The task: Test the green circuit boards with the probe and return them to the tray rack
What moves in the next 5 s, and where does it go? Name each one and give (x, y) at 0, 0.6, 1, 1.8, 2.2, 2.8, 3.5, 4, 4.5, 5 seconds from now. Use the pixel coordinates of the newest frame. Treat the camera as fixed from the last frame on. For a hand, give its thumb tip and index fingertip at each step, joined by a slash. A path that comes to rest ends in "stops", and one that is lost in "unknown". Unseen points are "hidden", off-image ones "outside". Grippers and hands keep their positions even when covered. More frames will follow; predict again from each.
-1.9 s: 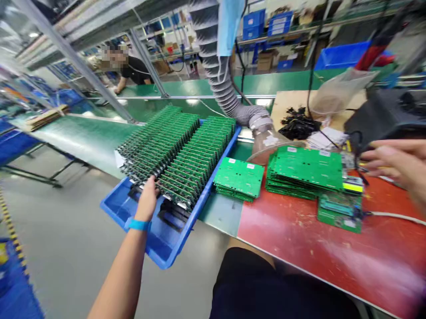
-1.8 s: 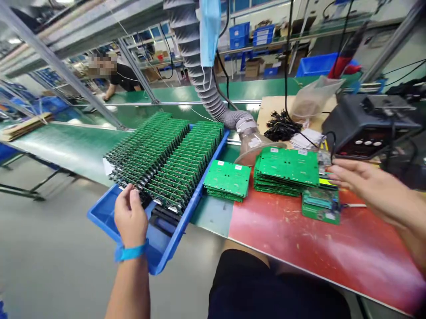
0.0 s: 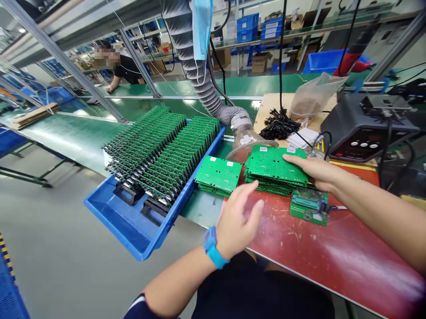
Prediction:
stack of green circuit boards: (218, 177) (218, 177) (218, 177) (218, 177) (218, 177) (208, 184) (211, 194) (214, 214) (294, 247) (269, 226)
green circuit board with white labels: (278, 163) (278, 163) (281, 164) (220, 170) (222, 171) (218, 178) (211, 200) (204, 222) (279, 246) (240, 219)
left hand: (259, 200)/(259, 182) (247, 169)/(247, 163) (260, 163)/(254, 162) (196, 173)/(198, 167) (191, 190)/(198, 187) (201, 184)/(201, 179) (204, 188)/(207, 183) (199, 207)/(210, 206) (271, 224)/(280, 219) (230, 203)/(232, 198)

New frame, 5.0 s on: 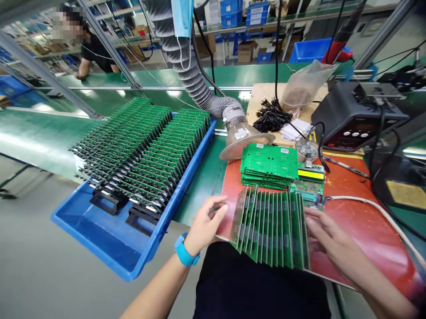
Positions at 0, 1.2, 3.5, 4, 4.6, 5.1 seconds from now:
stack of green circuit boards: (272, 227) (246, 225) (371, 283) (373, 286) (371, 289) (371, 289)
green circuit board with digit displays: (303, 232) (272, 229) (403, 292) (384, 287) stops
left hand: (228, 206)/(229, 199) (236, 212)/(226, 194) unknown
right hand: (307, 219)/(297, 211) (266, 214)/(256, 217) (389, 264)/(355, 253) (408, 266)/(378, 228) outside (425, 256)/outside

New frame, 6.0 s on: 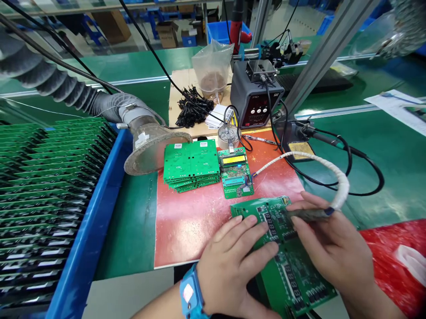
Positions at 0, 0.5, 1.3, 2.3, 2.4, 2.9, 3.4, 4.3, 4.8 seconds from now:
test probe with white wrapped cable: (310, 214) (309, 214) (306, 215) (332, 224) (353, 253) (346, 272) (337, 273) stops
left hand: outside/(275, 246) outside/(297, 315) outside/(273, 245) outside/(285, 237) outside/(286, 238) outside/(284, 236) outside/(282, 237) outside/(277, 224) outside/(282, 215)
right hand: (293, 222)/(297, 198) (295, 220)/(299, 195) (293, 221)/(292, 206) (320, 234)/(322, 202) (336, 258)/(337, 222) (329, 280)/(332, 248) (320, 275)/(317, 252) (325, 278)/(317, 255) (322, 277)/(317, 258)

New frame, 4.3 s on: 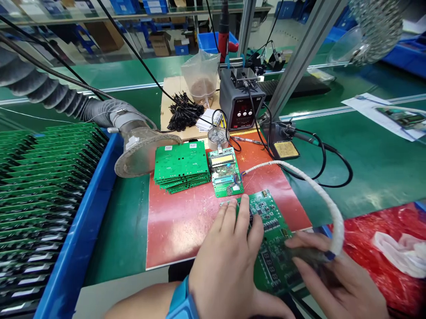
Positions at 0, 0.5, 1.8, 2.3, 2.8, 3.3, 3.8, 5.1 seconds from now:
green circuit board with digit displays: (272, 243) (272, 243) (256, 242) (192, 224) (187, 225) stops
test probe with white wrapped cable: (309, 255) (311, 256) (328, 218) (282, 199) (279, 201) stops
left hand: outside/(259, 215) (307, 299)/(264, 207) (268, 313)/(240, 207) (200, 244)/(197, 207) (269, 297)/(253, 233) (269, 304)/(253, 235) (272, 314)/(252, 237) (269, 309)/(257, 236)
right hand: (301, 260)/(293, 240) (300, 260)/(294, 243) (302, 217)/(308, 190) (276, 205)/(275, 181) (271, 208)/(271, 183) (268, 207)/(268, 191) stops

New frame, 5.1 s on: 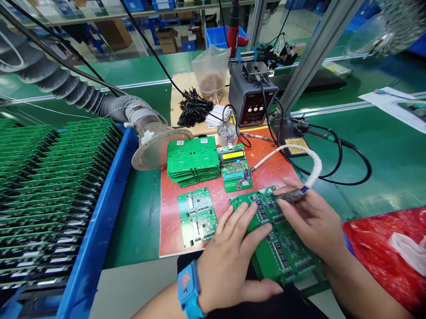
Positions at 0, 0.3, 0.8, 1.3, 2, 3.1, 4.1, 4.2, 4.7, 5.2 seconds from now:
green circuit board with digit displays: (278, 236) (278, 236) (278, 236) (278, 236) (278, 236) (278, 236) (278, 236) (278, 236) (201, 226) (199, 215)
test probe with white wrapped cable: (292, 196) (289, 196) (323, 218) (320, 239) (315, 238) (316, 239) (316, 240) (321, 238) (297, 195) (288, 200)
left hand: (282, 298)/(270, 229) (300, 313)/(263, 210) (291, 297)/(264, 208) (291, 295)/(265, 208) (292, 299)/(263, 208) (300, 306)/(266, 207) (304, 312)/(272, 206) (298, 311)/(274, 206) (198, 263)/(195, 209) (195, 244)/(196, 199)
right hand: (280, 202)/(280, 183) (280, 204)/(279, 182) (308, 225)/(308, 197) (310, 247)/(307, 220) (305, 243)/(300, 223) (306, 245)/(300, 222) (306, 247)/(300, 225) (310, 243)/(307, 220) (290, 201)/(293, 172) (280, 206)/(282, 179)

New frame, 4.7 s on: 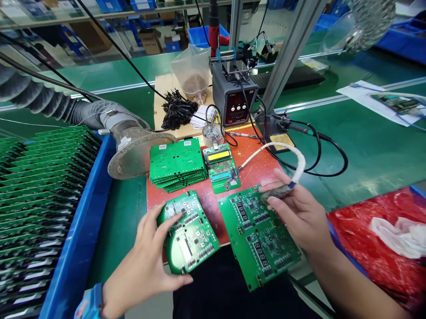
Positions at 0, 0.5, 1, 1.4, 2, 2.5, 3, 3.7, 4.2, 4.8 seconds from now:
green circuit board with digit displays: (188, 232) (188, 220) (189, 221) (189, 220) (185, 223) stops
test probe with white wrapped cable: (278, 192) (270, 198) (269, 197) (268, 198) (268, 198) (267, 198) (267, 198) (297, 234) (298, 236) (299, 241)
left hand: (187, 272)/(180, 215) (185, 251)/(183, 204) (191, 259)/(183, 203) (193, 254)/(187, 198) (254, 307)/(248, 253) (265, 306)/(261, 262) (262, 280)/(263, 263) (280, 305)/(258, 216) (272, 291)/(258, 216) (273, 292)/(258, 216)
right hand: (272, 198)/(273, 170) (264, 205)/(263, 178) (261, 203)/(257, 185) (262, 205)/(258, 187) (261, 205)/(258, 185) (261, 205)/(258, 187) (260, 204)/(255, 187) (288, 244)/(285, 217) (286, 242)/(283, 218) (287, 244)/(285, 222)

